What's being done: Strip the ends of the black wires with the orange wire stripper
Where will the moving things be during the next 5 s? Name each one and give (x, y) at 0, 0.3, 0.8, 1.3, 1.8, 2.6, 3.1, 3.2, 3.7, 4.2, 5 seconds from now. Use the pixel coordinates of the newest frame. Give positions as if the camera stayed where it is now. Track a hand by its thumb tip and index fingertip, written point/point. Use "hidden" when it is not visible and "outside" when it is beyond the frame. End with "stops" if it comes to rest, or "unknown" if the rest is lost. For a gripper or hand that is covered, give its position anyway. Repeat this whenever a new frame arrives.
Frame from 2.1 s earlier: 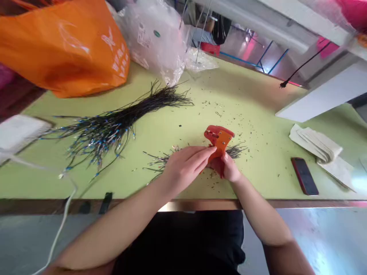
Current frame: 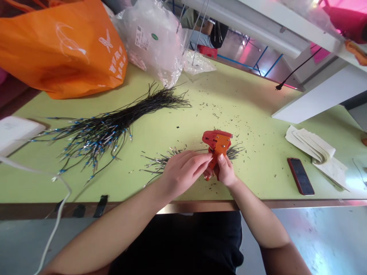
orange wire stripper: (218, 147) (226, 142) (234, 140) (255, 135) (254, 136) (255, 136) (255, 135) (254, 135) (249, 141) (241, 146) (229, 153)
single black wire: (159, 175) (159, 176) (159, 174) (192, 138) (146, 102) hidden hidden hidden hidden hidden hidden
single black wire: hidden hidden hidden hidden (195, 153) (202, 151) (200, 154) (200, 154) (197, 162) (213, 164) (174, 162)
left hand: (207, 159)/(212, 158) (206, 157)/(209, 156) (210, 156)/(211, 153) (192, 139)/(192, 140) (149, 102)/(143, 92) (198, 156)/(200, 156) (196, 149)/(196, 149) (196, 149)/(196, 147) (188, 154)/(190, 154) (201, 157)/(201, 154) (205, 147)/(207, 153)
right hand: (220, 154)/(210, 167) (224, 149)/(213, 157) (217, 150)/(215, 152) (242, 135)/(241, 138) (243, 136)/(240, 139) (244, 136)/(242, 139) (243, 138)/(239, 139) (242, 137)/(238, 139) (234, 151)/(231, 144) (227, 156)/(222, 153) (232, 170)/(215, 174)

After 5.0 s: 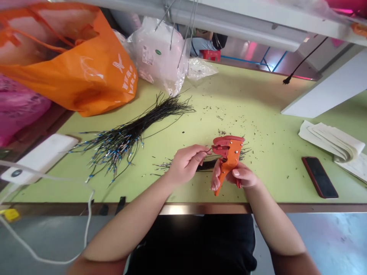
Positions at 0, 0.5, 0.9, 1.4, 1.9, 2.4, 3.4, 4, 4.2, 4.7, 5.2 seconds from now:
orange wire stripper: (229, 155) (228, 157) (223, 154) (221, 153) (220, 152) (221, 152) (248, 136) (221, 143) (217, 144) (216, 144) (220, 147)
single black wire: (172, 167) (170, 171) (160, 174) (159, 174) (160, 174) (159, 175) (197, 144) (202, 147) (205, 149) (160, 181) (159, 182)
left hand: (205, 151)/(209, 156) (204, 152)/(209, 154) (187, 147)/(199, 147) (187, 148)/(199, 147) (191, 147)/(199, 147) (193, 146)/(199, 146) (193, 144)/(200, 142) (201, 148)/(203, 146) (202, 149)/(205, 148) (204, 151)/(206, 152) (208, 156)/(208, 157)
right hand: (233, 172)/(217, 177) (233, 174)/(216, 178) (224, 169)/(214, 169) (220, 166)/(214, 169) (217, 165)/(215, 170) (218, 162)/(215, 170) (250, 139)/(236, 144) (220, 155)/(211, 158) (219, 155)/(208, 159) (222, 152)/(206, 155) (226, 157)/(207, 158)

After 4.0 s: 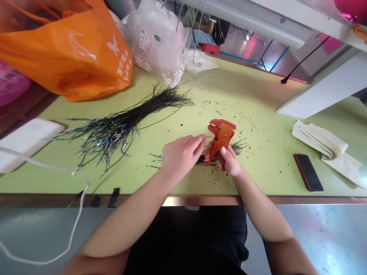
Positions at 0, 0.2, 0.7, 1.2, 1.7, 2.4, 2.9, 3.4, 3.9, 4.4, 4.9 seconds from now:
orange wire stripper: (221, 137) (218, 137) (216, 138) (220, 140) (222, 141) (224, 142) (223, 142) (238, 136) (235, 133) (249, 135) (265, 135)
single black wire: (205, 137) (208, 140) (163, 169) (164, 170) (164, 169) (164, 169) (164, 169) (165, 169) (167, 170) (170, 171) (208, 152)
left hand: (201, 140)/(203, 139) (202, 141)/(205, 141) (204, 144)/(206, 145) (209, 148)/(210, 149) (209, 149)/(210, 152) (210, 152)/(212, 156) (211, 152)/(213, 156) (212, 153)/(212, 155) (214, 151)/(215, 152) (221, 151)/(219, 152) (207, 156)/(206, 153)
right hand: (221, 148)/(210, 151) (220, 148)/(208, 152) (222, 145)/(205, 149) (226, 150)/(207, 151) (225, 151)/(210, 149) (226, 150)/(213, 148) (224, 151)/(215, 164) (222, 148)/(219, 147) (222, 143)/(220, 144) (227, 147)/(228, 142) (245, 140)/(249, 137)

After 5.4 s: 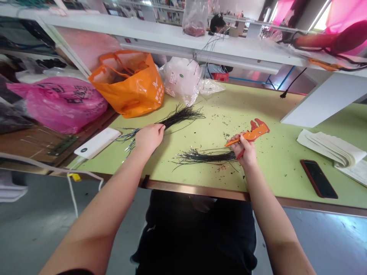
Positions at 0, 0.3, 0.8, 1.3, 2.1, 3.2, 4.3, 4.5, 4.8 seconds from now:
orange wire stripper: (253, 134) (254, 133) (253, 133) (254, 133) (230, 138) (222, 144) stops
single black wire: (165, 126) (178, 130) hidden hidden hidden hidden hidden hidden hidden
single black wire: hidden hidden (212, 151) (211, 153) (205, 149) (175, 150) stops
left hand: (163, 128)/(162, 130) (173, 134)/(173, 130) (210, 159)/(210, 158) (210, 157)/(211, 158) (204, 150)/(205, 151) (201, 138)/(205, 141) (200, 141)/(206, 143) stops
right hand: (241, 136)/(241, 136) (242, 136)/(242, 136) (242, 137)/(242, 137) (244, 136)/(243, 136) (222, 146)/(221, 146) (223, 152)/(216, 157) (218, 153)/(217, 161) stops

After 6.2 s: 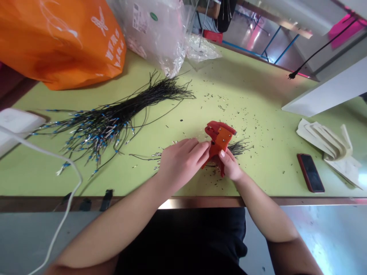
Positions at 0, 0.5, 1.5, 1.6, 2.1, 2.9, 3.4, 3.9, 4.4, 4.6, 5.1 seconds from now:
orange wire stripper: (220, 140) (221, 140) (222, 140) (222, 140) (221, 141) (232, 137) (240, 139) (243, 142) (261, 131) (259, 130) (264, 130)
single black wire: (159, 158) (161, 159) (162, 158) (162, 158) (162, 159) (164, 158) (168, 157) (196, 154) (172, 118) (151, 107) (172, 111)
left hand: (203, 146)/(206, 148) (206, 148)/(208, 150) (207, 146)/(208, 150) (208, 147)/(209, 150) (207, 148)/(209, 151) (208, 147)/(210, 151) (210, 150)/(214, 150) (212, 150)/(212, 148) (172, 122)/(172, 124) (149, 109)/(150, 110) (171, 118)/(172, 114)
right hand: (219, 151)/(205, 150) (221, 149)/(207, 152) (224, 149)/(211, 162) (223, 149)/(211, 161) (220, 150)/(214, 161) (216, 148)/(214, 148) (220, 151)/(218, 148) (223, 149)/(221, 149) (244, 131)/(243, 132) (243, 131)/(242, 132) (247, 131)/(245, 133)

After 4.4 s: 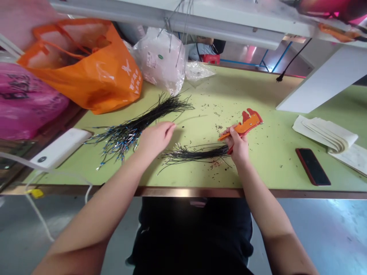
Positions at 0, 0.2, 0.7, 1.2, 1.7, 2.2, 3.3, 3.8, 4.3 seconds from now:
orange wire stripper: (245, 126) (243, 126) (247, 126) (248, 126) (249, 126) (248, 126) (223, 133) stops
single black wire: (174, 125) (159, 118) (173, 119) hidden hidden hidden hidden hidden hidden
single black wire: hidden hidden hidden hidden (201, 147) (195, 141) (200, 145) (192, 138) (107, 122)
left hand: (173, 127)/(174, 129) (157, 120)/(158, 121) (173, 125)/(174, 122) (204, 155)/(205, 155) (199, 148)/(201, 148) (193, 142)/(192, 143) (198, 146)/(198, 147) (189, 139)/(188, 141) (115, 134)/(120, 138)
right hand: (231, 128)/(231, 130) (230, 128)/(230, 130) (233, 128)/(233, 130) (234, 127)/(234, 130) (236, 127)/(236, 129) (234, 128)/(236, 130) (208, 146)/(210, 142) (211, 140)/(212, 141) (213, 141)/(215, 140)

